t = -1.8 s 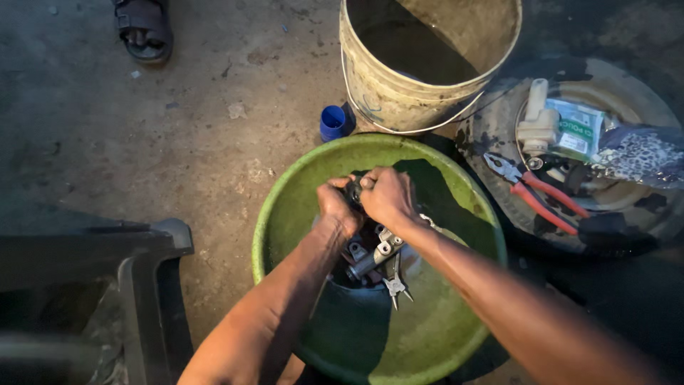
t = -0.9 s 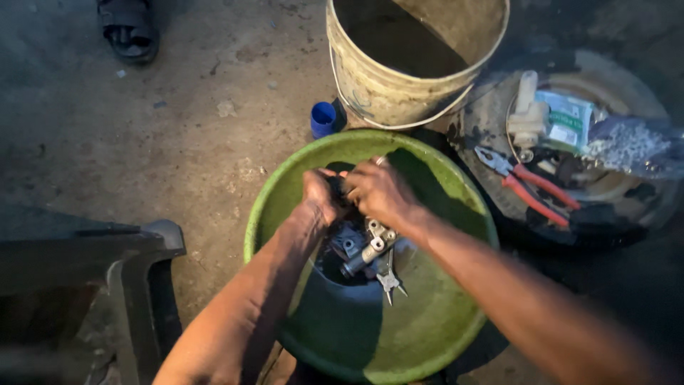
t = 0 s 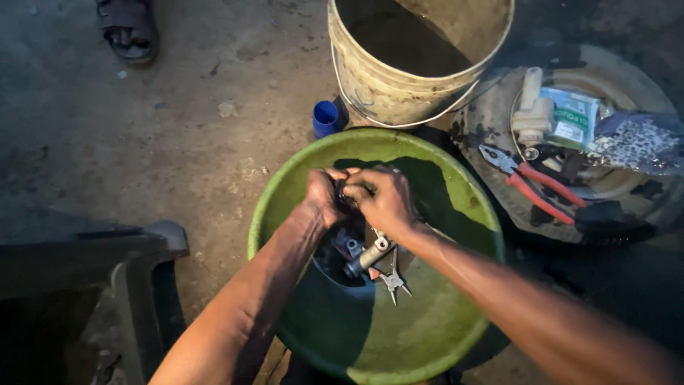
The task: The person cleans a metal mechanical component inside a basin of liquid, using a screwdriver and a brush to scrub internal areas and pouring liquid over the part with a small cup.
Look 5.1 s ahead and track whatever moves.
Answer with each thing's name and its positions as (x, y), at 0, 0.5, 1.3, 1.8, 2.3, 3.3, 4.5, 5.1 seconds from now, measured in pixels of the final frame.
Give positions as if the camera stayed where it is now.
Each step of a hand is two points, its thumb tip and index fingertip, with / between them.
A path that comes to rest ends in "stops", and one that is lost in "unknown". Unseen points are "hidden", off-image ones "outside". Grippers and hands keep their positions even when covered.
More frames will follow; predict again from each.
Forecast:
left hand: (341, 171)/(354, 170) (347, 168)/(359, 170) (338, 172)/(347, 174) (335, 164)/(344, 165) (323, 173)/(335, 176) (328, 181)/(336, 184) (333, 169)/(359, 182) (347, 170)/(356, 164)
right hand: (350, 190)/(350, 182) (373, 188)/(366, 182) (363, 205)/(351, 201) (366, 182)/(358, 175) (366, 176)/(361, 170) (355, 178)/(355, 170) (346, 195)/(343, 173) (350, 182)/(341, 167)

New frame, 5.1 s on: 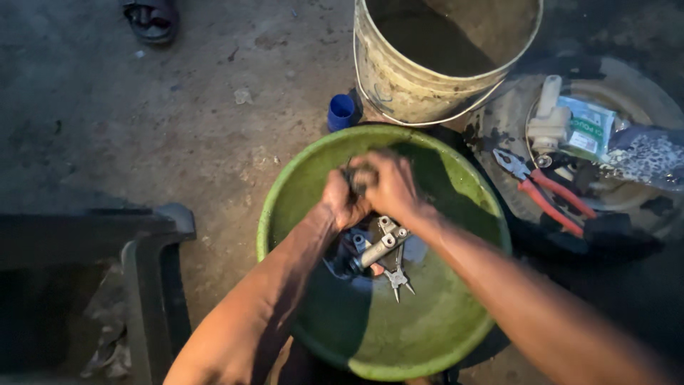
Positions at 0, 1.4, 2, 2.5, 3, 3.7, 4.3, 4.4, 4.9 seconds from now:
round black cap: (352, 184) (347, 182) (363, 183) (367, 183) (365, 187) (377, 188) (373, 188) (375, 186) (365, 188)
dark scrubbing rag: (362, 176) (381, 175) (399, 159) (382, 169) (402, 161) (390, 159) (387, 163) (390, 160) (378, 170)
left hand: (359, 165)/(369, 159) (344, 168)/(357, 164) (364, 163)/(381, 168) (371, 194)/(369, 209) (367, 175)/(377, 179) (372, 174)/(381, 179) (373, 178)/(379, 182) (378, 179)/(378, 183) (367, 178)/(377, 179)
right hand: (363, 176)/(355, 160) (376, 166)/(371, 151) (388, 156)/(392, 141) (373, 167)/(371, 157) (392, 154)/(389, 149) (384, 158)/(387, 144) (384, 162)/(381, 151) (383, 161)/(382, 146) (371, 172)/(374, 161)

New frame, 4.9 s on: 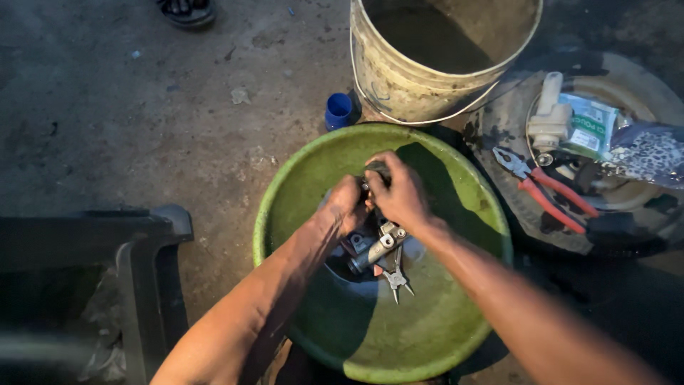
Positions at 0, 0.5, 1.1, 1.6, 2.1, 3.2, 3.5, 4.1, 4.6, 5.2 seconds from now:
round black cap: (364, 189) (343, 187) (351, 182) (353, 178) hidden (358, 175) (351, 179) (353, 172) (350, 181) (355, 175)
dark scrubbing rag: (377, 171) (397, 182) (402, 189) (406, 194) (406, 194) (406, 194) (404, 194) (400, 195) stops
small blue cup: (339, 110) (339, 110) (334, 108) (344, 99) (421, 229) (334, 93) (343, 113) stops
left hand: (366, 179)/(376, 181) (345, 178)/(350, 175) (350, 175)/(351, 168) (356, 168)/(356, 164) (384, 184)/(386, 189) (360, 183)/(357, 173) (351, 182)/(344, 170) (358, 176)/(358, 160) (354, 173)/(356, 168) (364, 168)/(364, 166)
right hand: (370, 173)/(373, 162) (395, 193)/(398, 165) (327, 127)/(341, 119) (367, 106)/(356, 97) (376, 202)/(392, 196) (336, 107)/(349, 104) (332, 123)/(349, 122) (378, 176)/(374, 162) (401, 182)/(398, 182) (410, 187)/(400, 185)

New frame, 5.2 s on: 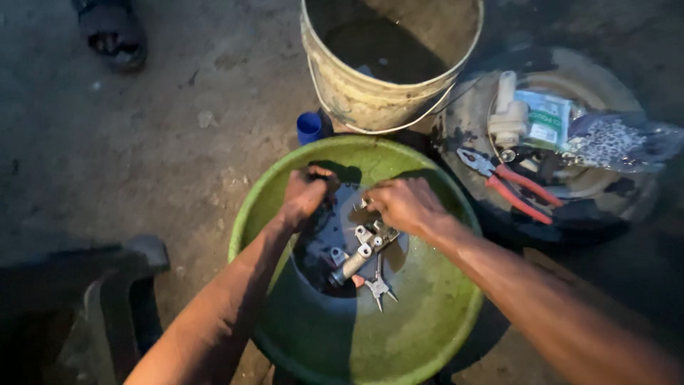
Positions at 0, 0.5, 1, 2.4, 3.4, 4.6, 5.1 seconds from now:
round black cap: (326, 188) (323, 187) (323, 190) (478, 141) stops
dark scrubbing rag: (368, 207) (377, 195) (380, 197) (380, 197) (372, 199) (362, 194) (370, 211)
silver metal master cylinder: (362, 253) (362, 253) (362, 253) (362, 253) (347, 220) (341, 227) (343, 230)
left hand: (333, 180)/(334, 179) (329, 181)/(327, 179) (327, 184)/(327, 180) (330, 190)/(328, 190) (333, 238)/(328, 220) (333, 246)/(332, 224) (346, 253)/(334, 223)
right hand: (378, 196)/(368, 195) (383, 186)/(378, 180) (396, 213)/(385, 203) (497, 138)/(506, 128) (382, 200)/(365, 189) (360, 200)/(355, 187) (383, 216)/(369, 204)

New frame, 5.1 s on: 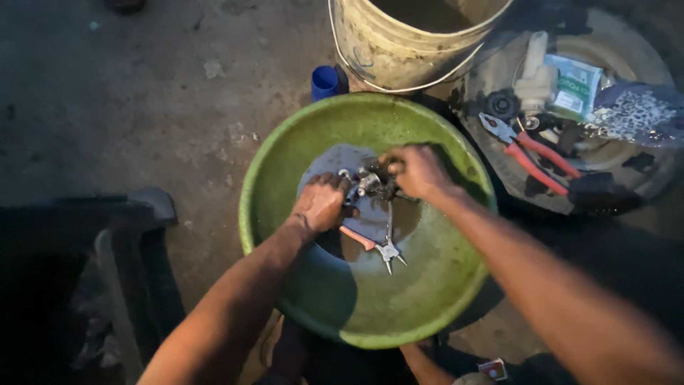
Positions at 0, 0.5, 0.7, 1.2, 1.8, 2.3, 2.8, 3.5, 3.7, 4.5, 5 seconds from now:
dark scrubbing rag: (386, 171) (366, 172) (376, 169) (387, 177) (359, 180) (368, 173) (354, 178) (376, 176) (373, 168) (366, 167) (361, 190)
silver metal master cylinder: (356, 189) (349, 187) (353, 188) (354, 187) (347, 188) (347, 187) (346, 188) (347, 171) (334, 169) (350, 176) (344, 179)
left hand: (357, 213)/(346, 182) (340, 202)/(342, 180) (355, 208)/(341, 179) (356, 208)/(342, 183) (343, 200)/(340, 179) (355, 209)/(340, 186) (354, 205)/(340, 182) (343, 183)/(335, 169) (337, 161)/(348, 162) (345, 147)/(358, 157) (349, 157)/(359, 155)
right hand: (397, 177)/(383, 164) (361, 176)/(366, 160) (375, 175)/(373, 158) (403, 181)/(382, 171) (359, 191)/(356, 174) (379, 177)/(368, 166) (363, 185)/(351, 174) (377, 190)/(375, 164) (379, 181)/(376, 173) (362, 164)/(356, 154) (366, 182)/(346, 178)

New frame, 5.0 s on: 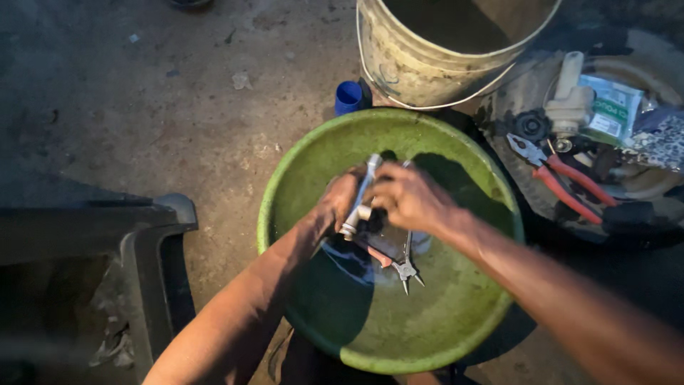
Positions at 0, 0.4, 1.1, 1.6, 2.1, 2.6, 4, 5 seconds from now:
dark scrubbing rag: (378, 210) (385, 207) (380, 198) (383, 172) (375, 212) (393, 185) (381, 178) (419, 203)
silver metal master cylinder: (361, 197) (368, 194) (364, 188) (362, 201) (360, 201) (363, 187) (359, 199) (338, 199)
green-handled screwdriver: (410, 220) (410, 220) (410, 220) (410, 220) (410, 220) (410, 220) (410, 220) (408, 176)
left hand: (368, 175)/(377, 173) (369, 166)/(381, 172) (368, 176)/(376, 165) (372, 172)/(384, 177) (366, 188)/(375, 182) (367, 158)/(382, 173) (365, 154)/(378, 179) (336, 156)/(347, 177)
right hand: (383, 202)/(364, 197) (387, 199)/(370, 189) (381, 193)/(367, 185) (374, 179)/(369, 169) (372, 207)/(364, 200) (409, 186)/(380, 184) (379, 175)/(374, 165) (417, 182)/(408, 174)

